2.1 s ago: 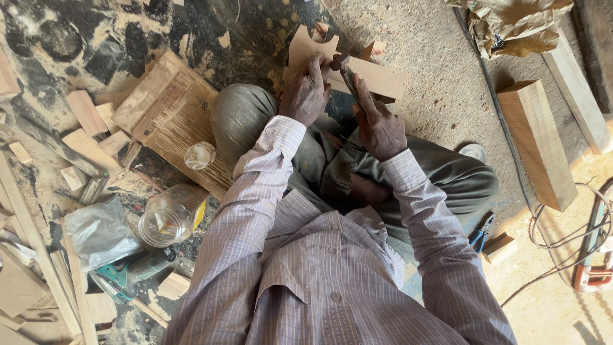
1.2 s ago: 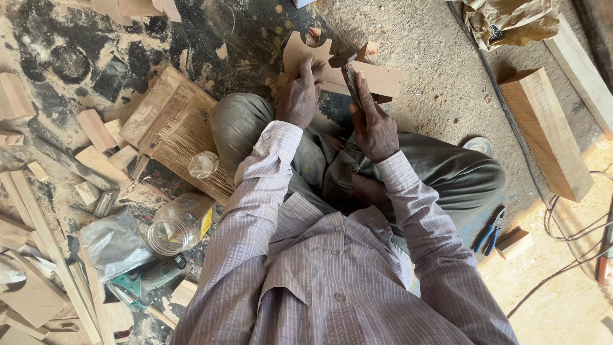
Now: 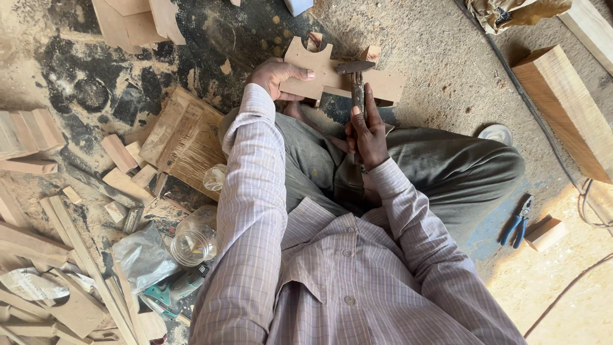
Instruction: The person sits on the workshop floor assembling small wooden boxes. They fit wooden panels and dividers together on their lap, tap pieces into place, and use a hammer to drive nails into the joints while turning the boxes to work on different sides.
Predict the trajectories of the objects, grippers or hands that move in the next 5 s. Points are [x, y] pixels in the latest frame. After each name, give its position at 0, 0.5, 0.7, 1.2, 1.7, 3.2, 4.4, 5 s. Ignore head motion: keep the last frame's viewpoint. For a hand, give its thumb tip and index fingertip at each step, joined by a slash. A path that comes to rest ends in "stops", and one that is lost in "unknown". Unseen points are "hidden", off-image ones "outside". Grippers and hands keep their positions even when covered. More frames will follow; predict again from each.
hammer with wooden handle: [357, 96] [343, 96] [344, 97] [336, 91] [349, 91] [346, 82] [425, 92] [417, 102]
small wooden box with divider and notched side panels: [338, 78] [334, 79] [334, 78] [336, 78] [335, 78] [337, 76] [339, 66] [350, 48]
left hand: [315, 76]/[310, 71] [316, 71]/[314, 70] [318, 71]/[316, 68] [316, 69]/[313, 66] [316, 69]/[314, 66] [318, 67]/[316, 64] [317, 49]/[313, 42] [323, 18]/[321, 23]
right hand: [355, 111]/[369, 87] [342, 114]/[357, 90] [343, 114]/[358, 88] [342, 113]/[352, 82] [346, 109]/[358, 80] [349, 105]/[355, 74] [413, 87]/[440, 87] [401, 81]/[444, 57]

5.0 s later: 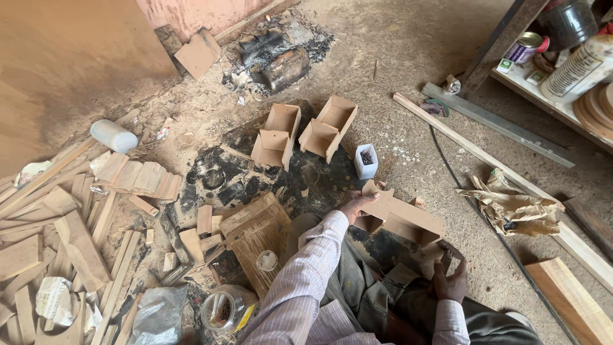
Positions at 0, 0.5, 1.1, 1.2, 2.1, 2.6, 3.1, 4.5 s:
hammer with wooden handle: [444, 264] [447, 269] [450, 278] stops
small wooden box with divider and notched side panels: [397, 214] [425, 210] [398, 248] [395, 253] [382, 276] [367, 291] [361, 294] [401, 214]
left hand: [382, 191]/[378, 194] [415, 185]/[411, 183] [384, 247]/[386, 209] [369, 267]/[374, 228] [361, 278]/[355, 260] [341, 294]/[342, 278] [334, 293]/[335, 279] [377, 216]/[388, 190]
right hand: [433, 250]/[469, 245] [424, 237]/[475, 215] [417, 262]/[417, 263] [411, 267]/[411, 265] [398, 298]/[395, 284] [384, 316]/[381, 300] [378, 317]/[376, 305] [425, 283]/[460, 275]

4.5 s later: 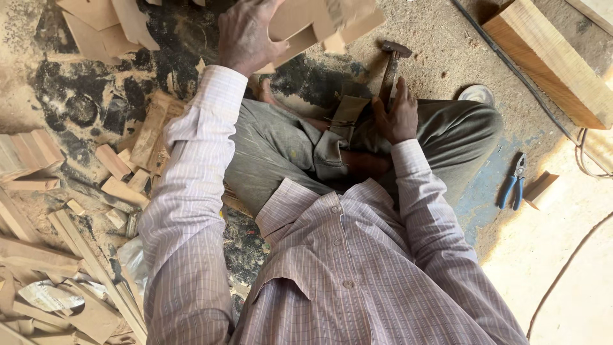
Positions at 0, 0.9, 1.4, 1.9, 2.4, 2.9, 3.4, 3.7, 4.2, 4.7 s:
hammer with wooden handle: [389, 77] [387, 68] [407, 52] [407, 79] [395, 89] [398, 83] [403, 82] [405, 80] [405, 81] [384, 95]
small wooden box with divider and notched side panels: [311, 23] [296, 62] [290, 59] stops
left hand: [288, 40]/outside [279, 52]/[293, 38] [224, 85]/[207, 64] [168, 194]/[167, 194] [189, 110]/[192, 108] [193, 108]/[184, 101] [188, 126]/[188, 121] [188, 129]/[194, 122] [183, 122]/[188, 116] [280, 73]/[283, 70]
right hand: [369, 92]/[403, 64] [371, 92]/[398, 68] [411, 76]/[417, 71] [420, 85]/[422, 85] [409, 89]/[410, 85] [411, 90]/[412, 84] [407, 101]/[411, 97] [406, 102]/[410, 95] [409, 98]/[411, 92] [399, 114]/[396, 111]

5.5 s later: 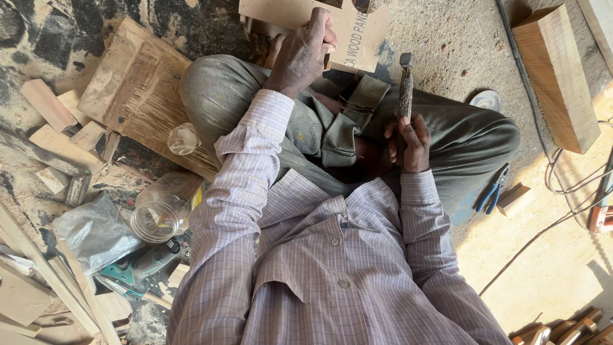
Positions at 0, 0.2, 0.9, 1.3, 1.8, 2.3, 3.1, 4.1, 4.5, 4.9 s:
hammer with wooden handle: [405, 96] [405, 97] [399, 98] [390, 94] [366, 75] [369, 73] [364, 74] [377, 79] [372, 78] [372, 80]
left hand: [331, 42]/[327, 25] [329, 41]/[327, 24] [329, 40]/[329, 14] [333, 44]/[328, 29] [332, 47]/[327, 30] [332, 47]/[326, 31] [332, 45]/[325, 28] [331, 64]/[321, 50] [337, 64]/[334, 62] [335, 57]/[329, 59]
right hand: [406, 119]/[399, 117] [397, 123]/[402, 115] [396, 124]/[393, 113] [384, 123]/[394, 104] [365, 104]/[379, 70] [368, 104]/[384, 68] [366, 107]/[378, 72] [375, 108]/[390, 73] [372, 109]/[387, 75] [369, 110]/[386, 75]

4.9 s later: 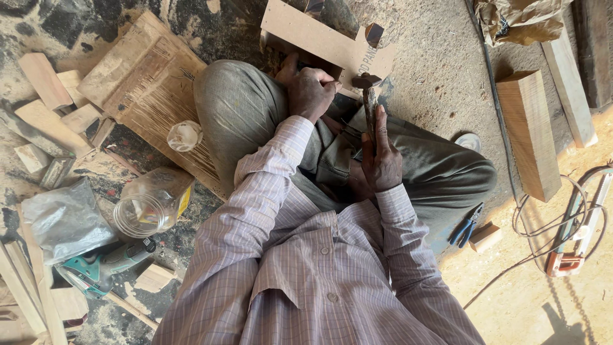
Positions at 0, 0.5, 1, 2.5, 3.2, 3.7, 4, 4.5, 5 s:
hammer with wooden handle: [371, 110] [369, 109] [370, 109] [366, 97] [370, 96] [361, 98] [360, 96] [359, 96] [390, 100]
right hand: [365, 137]/[385, 108] [364, 136]/[384, 107] [364, 136]/[384, 108] [367, 127]/[380, 96] [368, 125]/[385, 95] [364, 127]/[376, 96] [363, 126]/[376, 95] [367, 122]/[382, 93] [380, 124]/[405, 99]

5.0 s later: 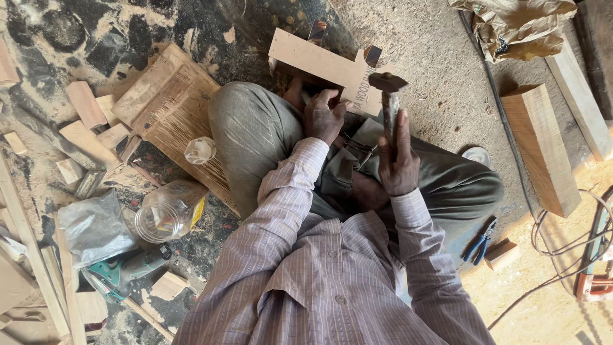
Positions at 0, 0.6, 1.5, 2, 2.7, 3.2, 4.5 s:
hammer with wooden handle: [390, 115] [411, 129] [409, 128] [403, 132] stops
left hand: [348, 102]/[336, 95] [351, 103]/[342, 102] [201, 103]/[203, 101] [195, 101]/[195, 98] [345, 62]/[350, 58] [346, 68]/[344, 55] [348, 68]/[345, 51]
right hand: [381, 139]/[404, 114] [399, 146]/[426, 123] [395, 146]/[425, 124] [390, 153]/[418, 131] stops

